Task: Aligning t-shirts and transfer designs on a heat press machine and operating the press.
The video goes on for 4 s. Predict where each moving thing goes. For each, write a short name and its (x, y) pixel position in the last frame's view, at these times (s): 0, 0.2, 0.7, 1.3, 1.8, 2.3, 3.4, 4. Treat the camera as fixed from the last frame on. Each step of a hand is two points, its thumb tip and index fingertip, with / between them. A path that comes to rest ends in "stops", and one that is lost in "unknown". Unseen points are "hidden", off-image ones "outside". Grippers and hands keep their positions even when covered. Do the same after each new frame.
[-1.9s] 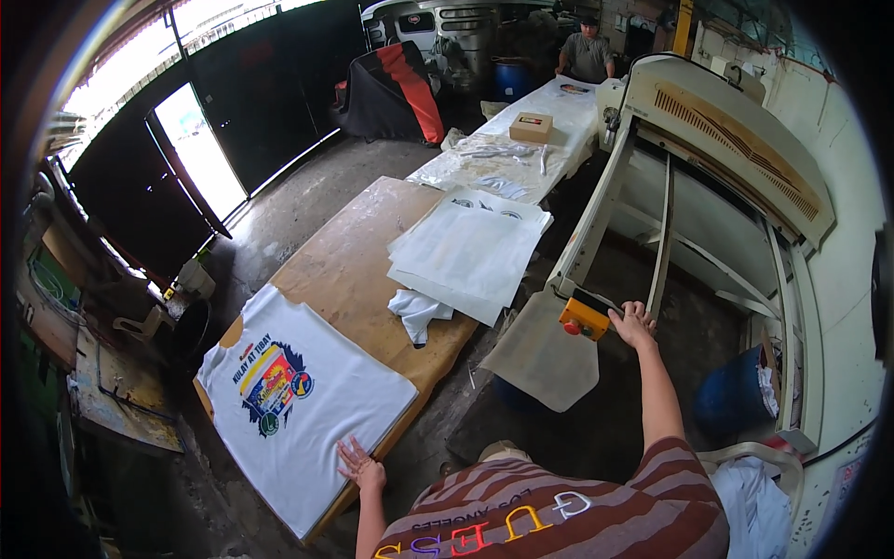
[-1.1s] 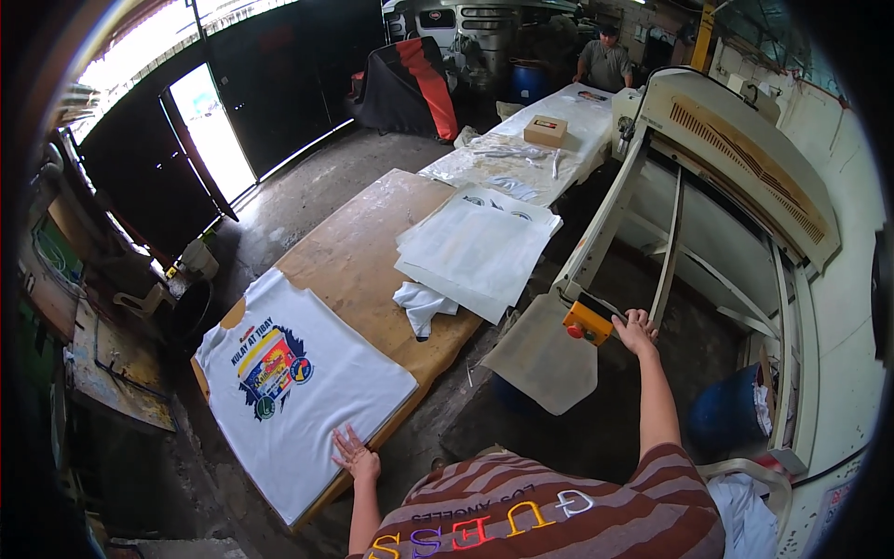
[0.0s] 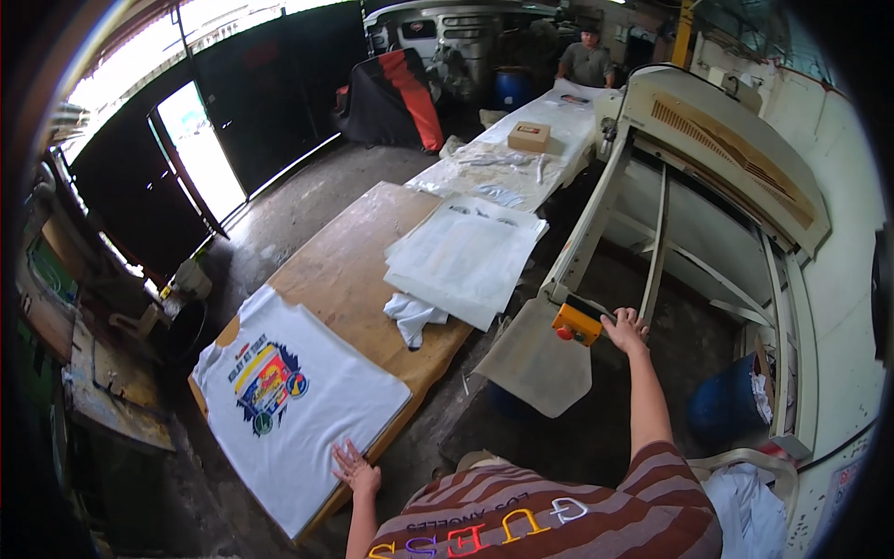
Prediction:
left hand: (378, 469)/(344, 440) (384, 468)/(348, 442) (375, 416)/(349, 403) unknown
right hand: (604, 319)/(619, 313) (604, 320)/(618, 315) (604, 321)/(618, 315) (606, 331)/(618, 326) (609, 327)/(615, 330) (617, 321)/(621, 332) (601, 303)/(607, 322) (604, 303)/(612, 318)

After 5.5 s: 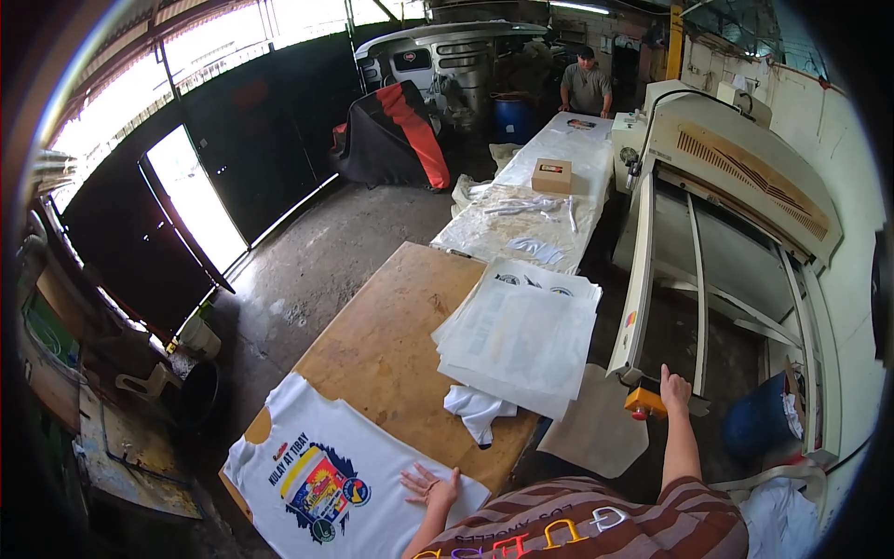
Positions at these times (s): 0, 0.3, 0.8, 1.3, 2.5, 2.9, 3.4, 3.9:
right hand: (665, 365)/(670, 385) (666, 366)/(672, 378) (668, 369)/(673, 380) (661, 366)/(666, 381) (665, 365)/(670, 374) (664, 368)/(669, 378) (682, 354)/(680, 366) (683, 357)/(682, 368)

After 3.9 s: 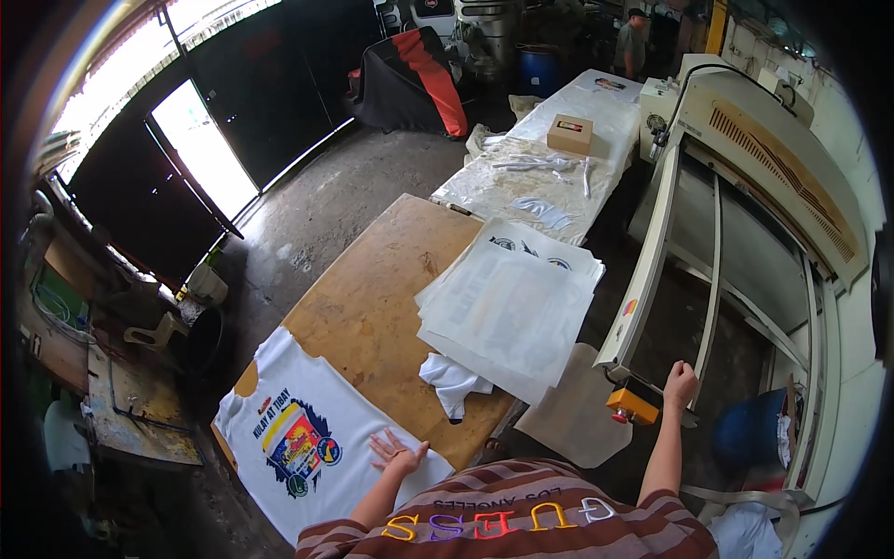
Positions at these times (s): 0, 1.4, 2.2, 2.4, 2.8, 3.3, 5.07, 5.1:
right hand: (682, 360)/(679, 372) (660, 373)/(662, 382) (652, 359)/(653, 363) (646, 360)/(647, 373) (649, 360)/(651, 369) (645, 362)/(648, 370) (667, 364)/(666, 372) (672, 360)/(672, 369)

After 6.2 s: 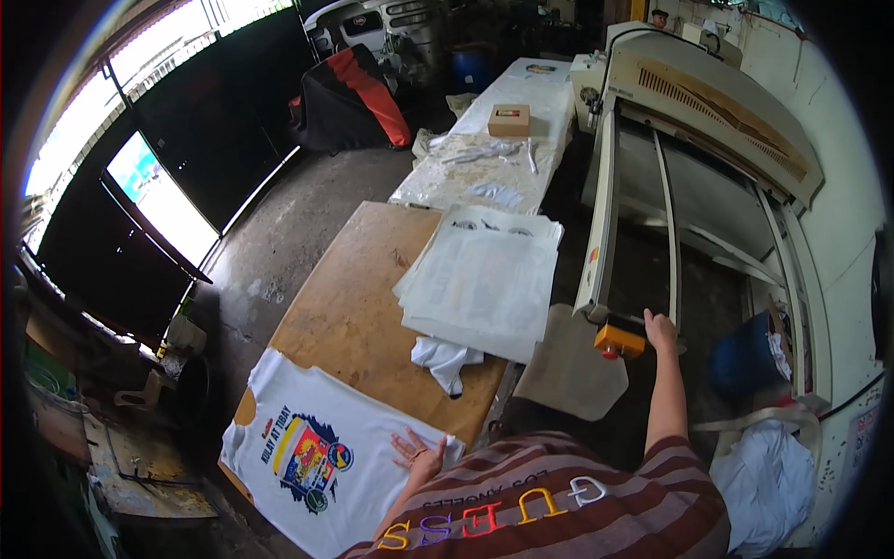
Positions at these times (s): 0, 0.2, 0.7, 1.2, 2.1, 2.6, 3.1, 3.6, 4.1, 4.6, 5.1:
right hand: (650, 311)/(654, 323) (647, 309)/(651, 317) (651, 313)/(654, 323) (650, 313)/(653, 323) (622, 307)/(627, 316) (635, 307)/(642, 318) (630, 303)/(642, 306) (640, 277)/(643, 287) (631, 306)/(639, 320) (624, 301)/(636, 312) (625, 302)/(632, 317)

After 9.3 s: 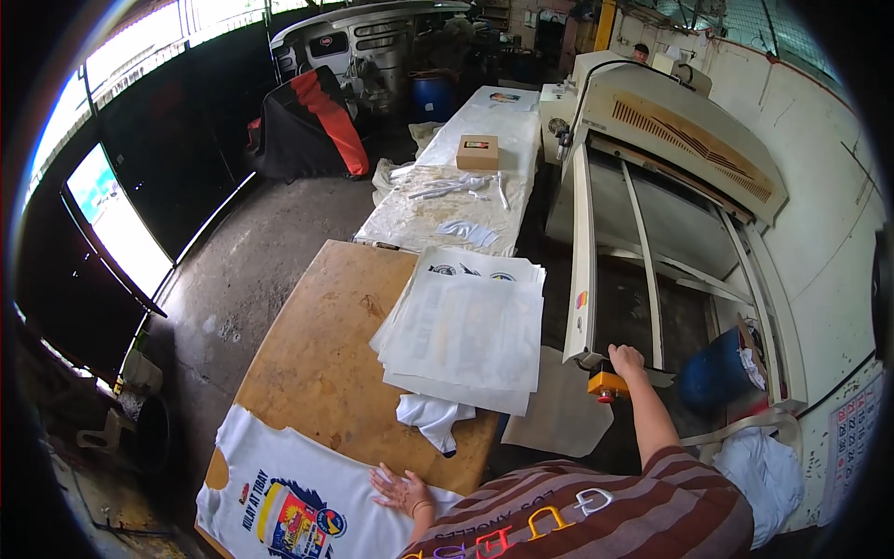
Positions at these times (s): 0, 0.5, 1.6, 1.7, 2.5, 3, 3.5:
left hand: (408, 475)/(379, 467) (406, 476)/(379, 468) (406, 472)/(379, 466) (407, 471)/(379, 464) (386, 541)/(365, 537) (387, 540)/(364, 534) (393, 532)/(370, 522)
right hand: (613, 345)/(619, 356) (612, 350)/(617, 357) (610, 345)/(612, 357) (609, 344)/(611, 356) (611, 341)/(612, 349) (602, 351)/(608, 346) outside

